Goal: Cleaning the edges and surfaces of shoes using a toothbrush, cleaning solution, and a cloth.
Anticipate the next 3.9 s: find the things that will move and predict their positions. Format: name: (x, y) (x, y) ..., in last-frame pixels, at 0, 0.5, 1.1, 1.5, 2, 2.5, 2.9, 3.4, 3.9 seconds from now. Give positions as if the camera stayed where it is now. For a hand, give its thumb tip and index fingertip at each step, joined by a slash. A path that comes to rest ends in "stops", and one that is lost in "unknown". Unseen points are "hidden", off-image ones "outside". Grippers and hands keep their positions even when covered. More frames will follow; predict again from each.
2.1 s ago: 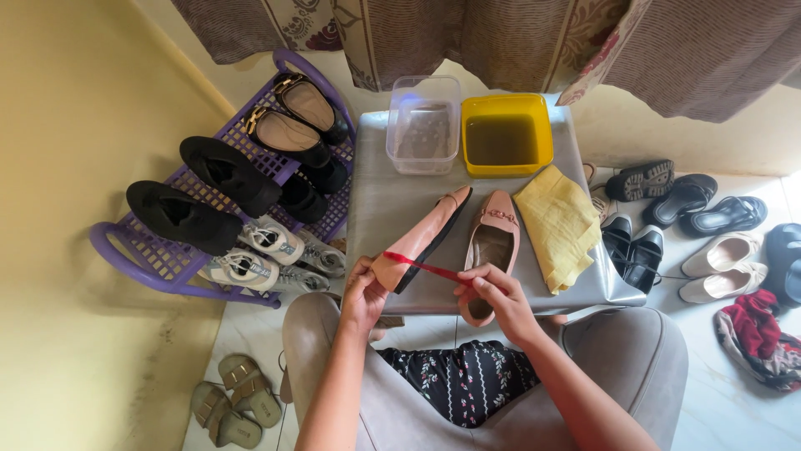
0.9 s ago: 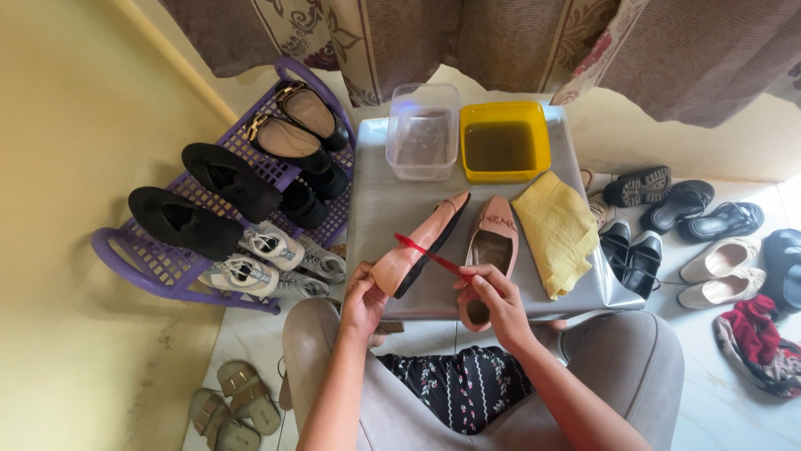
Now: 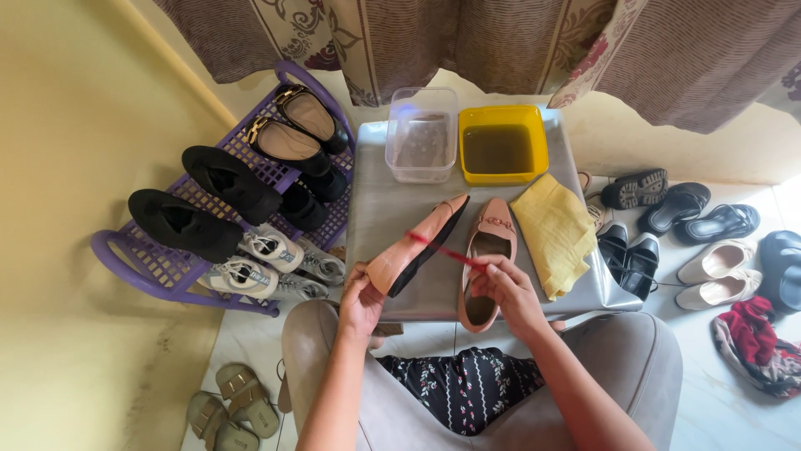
red toothbrush: (453, 254) (460, 244) (492, 223) (489, 232) (470, 235) (466, 235) (453, 253) (457, 258) (472, 236)
right hand: (491, 264)/(476, 257) (487, 269)/(478, 253) (521, 253)/(517, 236) (532, 255)/(522, 239) (504, 260)/(487, 251) (499, 260)/(484, 248) (493, 264)/(477, 259) (494, 264)/(479, 261) (501, 264)/(493, 250)

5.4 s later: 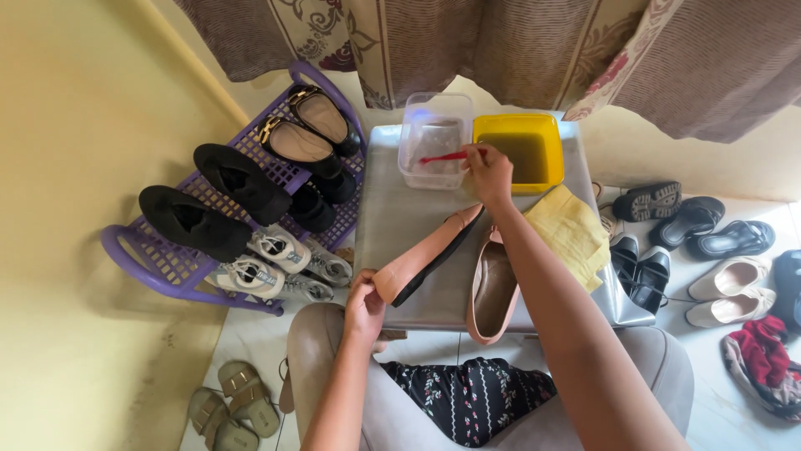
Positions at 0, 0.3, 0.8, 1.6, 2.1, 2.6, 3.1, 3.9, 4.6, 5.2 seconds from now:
pink flat shoe: (427, 256) (426, 256) (426, 256) (427, 254) (429, 261) (423, 270) (426, 276) (461, 266) (454, 259) (457, 250)
red toothbrush: (458, 155) (464, 170) (500, 173) (510, 180) (508, 206) stops
yellow cloth: (569, 238) (569, 238) (569, 238) (569, 238) (569, 238) (569, 246) (577, 261) (538, 299) (569, 287) (501, 287)
left hand: (373, 286)/(377, 283) (372, 286)/(377, 284) (370, 284)/(374, 282) (371, 284)/(376, 283) (375, 287)/(378, 285) (365, 295)/(367, 289) (359, 305)/(359, 301) (418, 316)/(415, 313) (398, 310)/(396, 308) (413, 315)/(413, 312)
right hand: (470, 151)/(464, 150) (484, 160)/(476, 161) (545, 173)/(535, 172) (573, 179)/(581, 178) (569, 227)/(587, 210) (561, 228)/(606, 227) (528, 255)/(543, 248) (472, 301)/(466, 257) (552, 268)/(553, 226) (467, 289)/(465, 260)

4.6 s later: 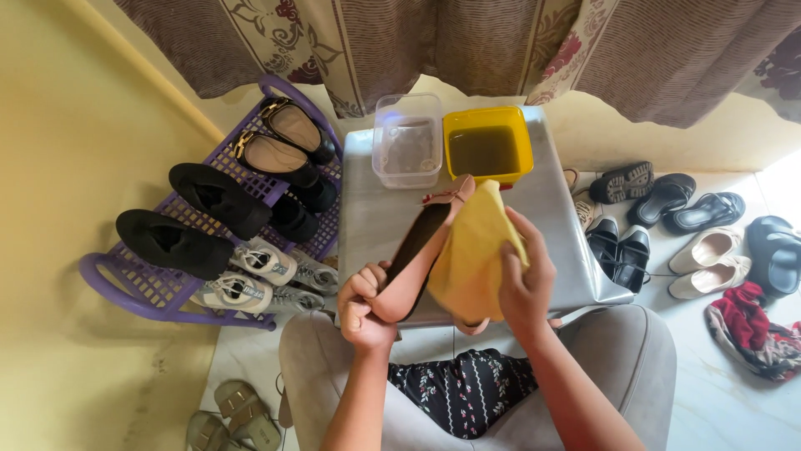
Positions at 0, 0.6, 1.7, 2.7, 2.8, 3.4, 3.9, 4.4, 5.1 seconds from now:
pink flat shoe: (421, 251) (422, 241) (433, 250) (417, 270) (420, 271) (441, 241) (411, 253) (391, 257) (393, 254)
yellow cloth: (477, 253) (434, 264) (420, 301) (460, 271) (463, 275) (443, 278) (498, 288) (536, 251) (520, 246)
left hand: (369, 305)/(368, 304) (385, 308)/(385, 306) (383, 303)/(383, 299) (374, 290)/(354, 313) (379, 292)/(358, 315) (403, 281)/(387, 304) (368, 273)/(355, 298) (366, 277)/(358, 304) (394, 284)/(384, 301)
right hand: (511, 250)/(508, 208) (435, 278)/(429, 250) (406, 314)/(400, 305) (486, 218)/(485, 199) (487, 229)/(486, 210) (453, 259)/(445, 247) (529, 241)/(527, 214) (513, 242)/(532, 207) (482, 203)/(481, 189)

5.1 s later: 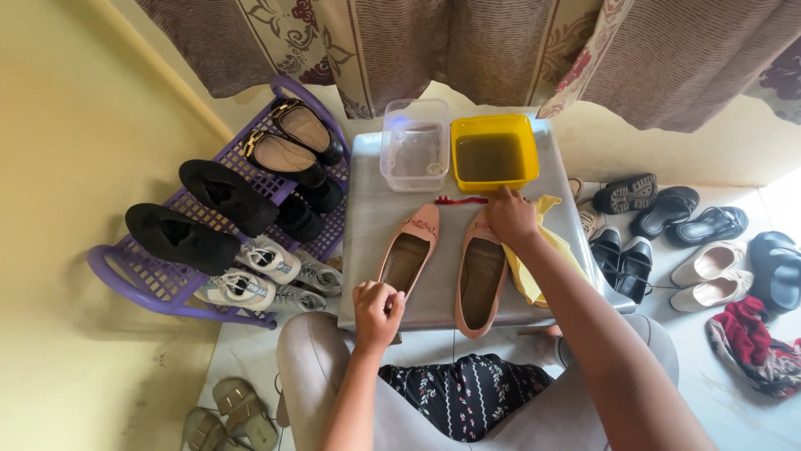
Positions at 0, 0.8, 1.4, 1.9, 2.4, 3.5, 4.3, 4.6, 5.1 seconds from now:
red toothbrush: (478, 200) (480, 206) (478, 187) (456, 164) (433, 170) (465, 173) (470, 183) (476, 218) (466, 231)
left hand: (405, 289)/(394, 306) (397, 293)/(397, 281) (397, 292)/(401, 287) (397, 291)/(407, 285) (398, 290)/(408, 290) (441, 265)/(432, 241) (448, 252)/(438, 226) (452, 257)/(434, 236) (449, 272)/(432, 238)
right hand: (492, 213)/(492, 199) (511, 208)/(507, 204) (502, 197)/(501, 192) (464, 166)/(461, 163) (437, 173)/(437, 170) (488, 200)/(482, 190) (500, 214)/(491, 202) (510, 241)/(499, 233) (494, 251)/(484, 246)

